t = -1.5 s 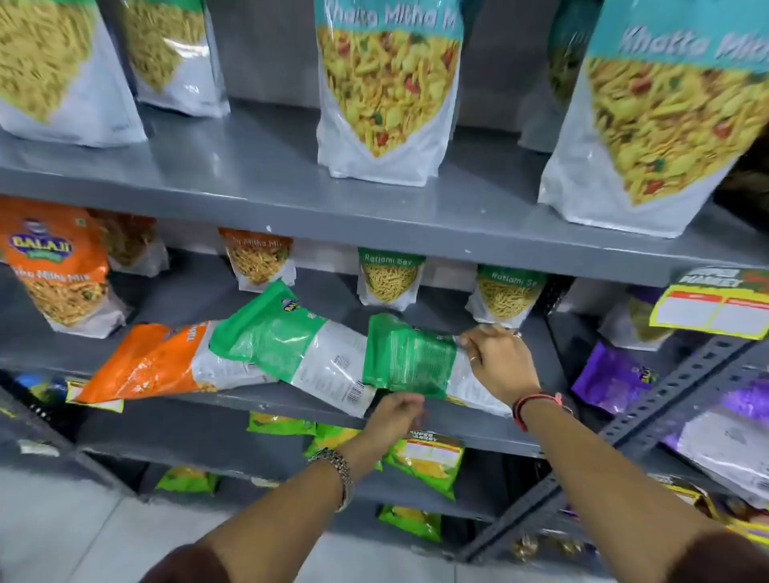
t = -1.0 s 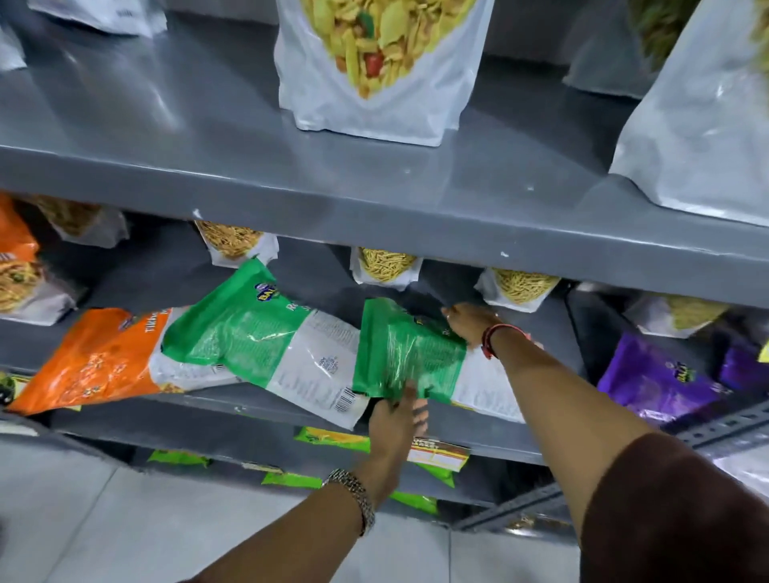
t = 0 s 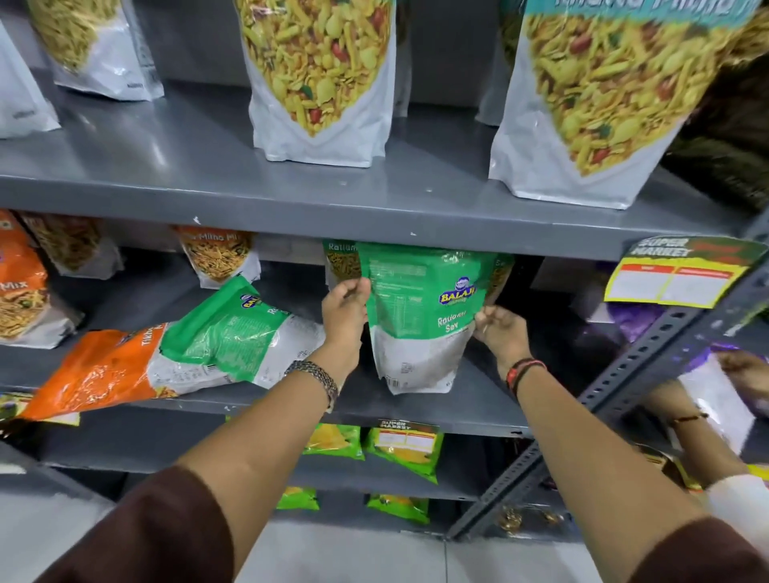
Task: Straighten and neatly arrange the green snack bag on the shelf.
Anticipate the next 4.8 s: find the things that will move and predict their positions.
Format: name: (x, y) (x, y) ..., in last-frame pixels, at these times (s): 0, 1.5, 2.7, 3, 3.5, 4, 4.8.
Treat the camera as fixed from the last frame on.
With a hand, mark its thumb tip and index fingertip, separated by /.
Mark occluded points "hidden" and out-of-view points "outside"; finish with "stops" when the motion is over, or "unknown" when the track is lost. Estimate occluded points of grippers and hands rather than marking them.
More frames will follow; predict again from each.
green Balaji Ratlami Sev bag: (421, 315) (439, 327) (490, 318) stops
green Balaji Ratlami Sev bag: (244, 337) (244, 337) (244, 337) (262, 347) (254, 344) (280, 299) (309, 312)
left hand: (369, 280)/(373, 283) (403, 375)/(407, 380) (347, 418)/(362, 422) (262, 392)/(274, 392) (243, 364)/(243, 372) (260, 281)/(260, 282) (291, 321)/(304, 336)
right hand: (486, 325)/(478, 317) (497, 308)/(469, 317) (403, 362)/(396, 364) (324, 320)/(331, 332) (311, 318)/(323, 320) (377, 314)/(360, 313) (371, 340)/(355, 346)

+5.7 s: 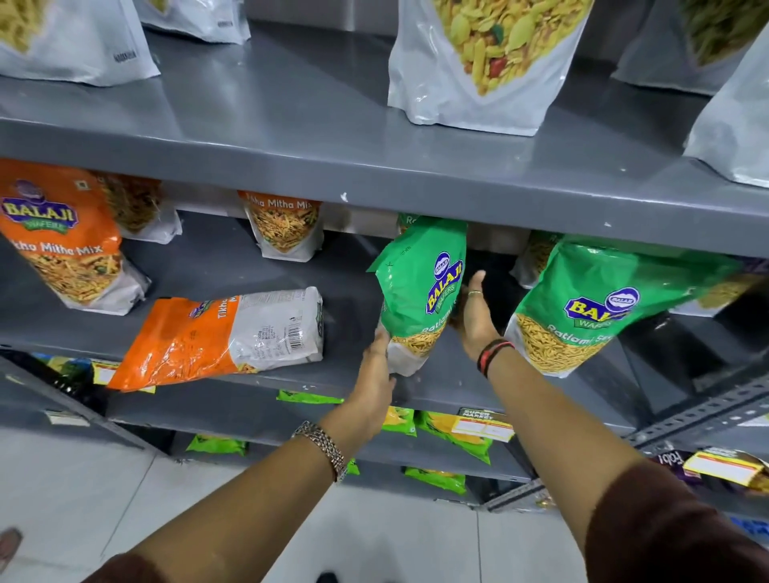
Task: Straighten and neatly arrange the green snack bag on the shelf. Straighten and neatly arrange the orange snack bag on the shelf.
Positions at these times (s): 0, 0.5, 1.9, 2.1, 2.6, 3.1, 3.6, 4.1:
green Balaji Ratlami Sev bag: (422, 295) (432, 286) (374, 278) stops
orange Balaji Tikha Mitha bag: (222, 337) (222, 337) (212, 310) (206, 283) (222, 262) (245, 278) (244, 277) (233, 269)
left hand: (382, 331)/(391, 336) (366, 298)/(383, 304) (152, 313)/(179, 332) (144, 255)/(169, 270) (154, 235)/(180, 249) (206, 265)/(239, 289) (193, 291)/(214, 292) (205, 302)/(228, 304)
right hand: (476, 271)/(445, 281) (499, 312)/(467, 308) (294, 300)/(280, 297) (292, 291)/(277, 279) (291, 287)/(284, 280) (285, 308)/(267, 317) (288, 296)/(277, 313) (296, 252)/(259, 265)

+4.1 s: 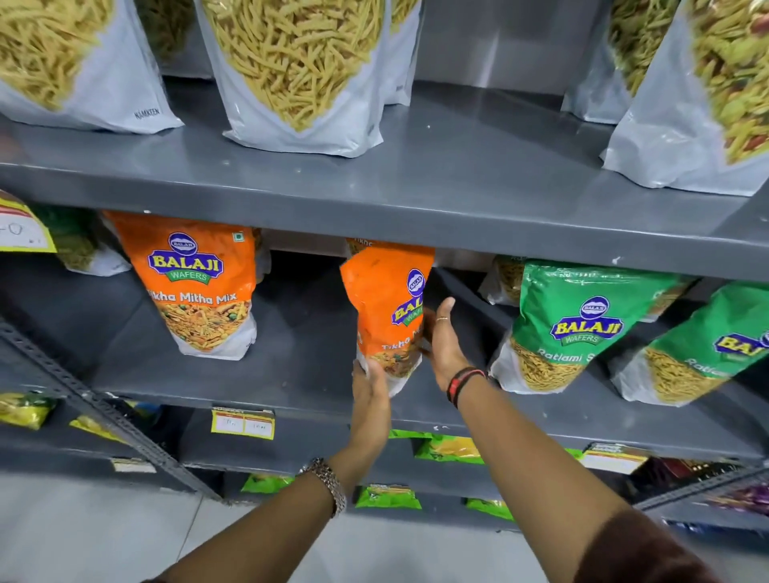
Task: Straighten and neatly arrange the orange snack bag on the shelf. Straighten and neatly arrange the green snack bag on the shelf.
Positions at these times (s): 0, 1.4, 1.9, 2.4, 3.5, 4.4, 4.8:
green Balaji Ratlami Sev bag: (577, 325) (577, 325) (577, 325) (577, 325) (577, 325) (577, 325) (607, 330)
orange Balaji Tikha Mitha bag: (390, 315) (397, 304) (397, 304) (397, 304) (376, 305) (369, 305) (369, 305)
orange Balaji Tikha Mitha bag: (192, 284) (208, 285) (191, 287) (180, 283) stops
left hand: (375, 351)/(367, 347) (180, 327)/(178, 303) (169, 330)/(169, 310) (218, 371)/(217, 364) (344, 361)/(342, 328) (473, 400)/(461, 376) (528, 390)/(502, 347)
right hand: (449, 296)/(399, 308) (212, 319)/(235, 314) (198, 324)/(225, 314) (340, 377)/(336, 386) (419, 347)/(402, 345) (584, 386)/(595, 374) (577, 381)/(582, 351)

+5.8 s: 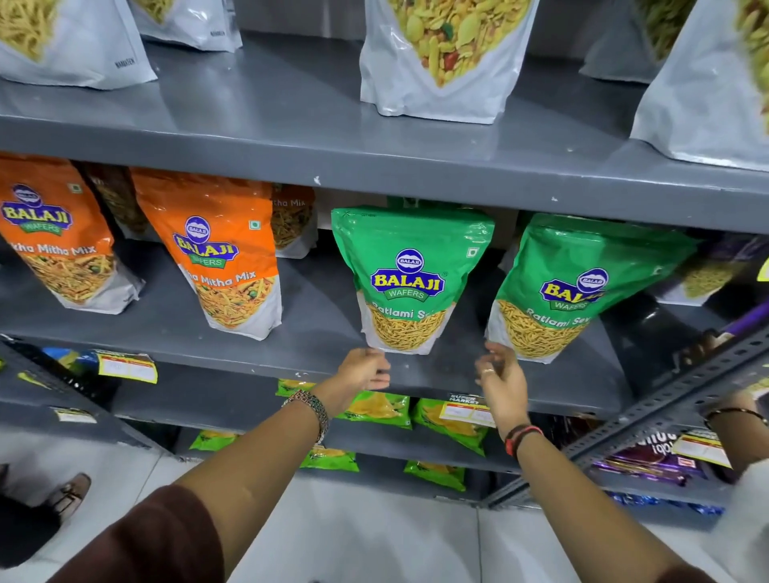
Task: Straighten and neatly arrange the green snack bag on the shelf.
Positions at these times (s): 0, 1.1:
left hand: (389, 364)/(389, 357) (525, 363)/(511, 320)
right hand: (480, 365)/(482, 348) (586, 366)/(597, 331)

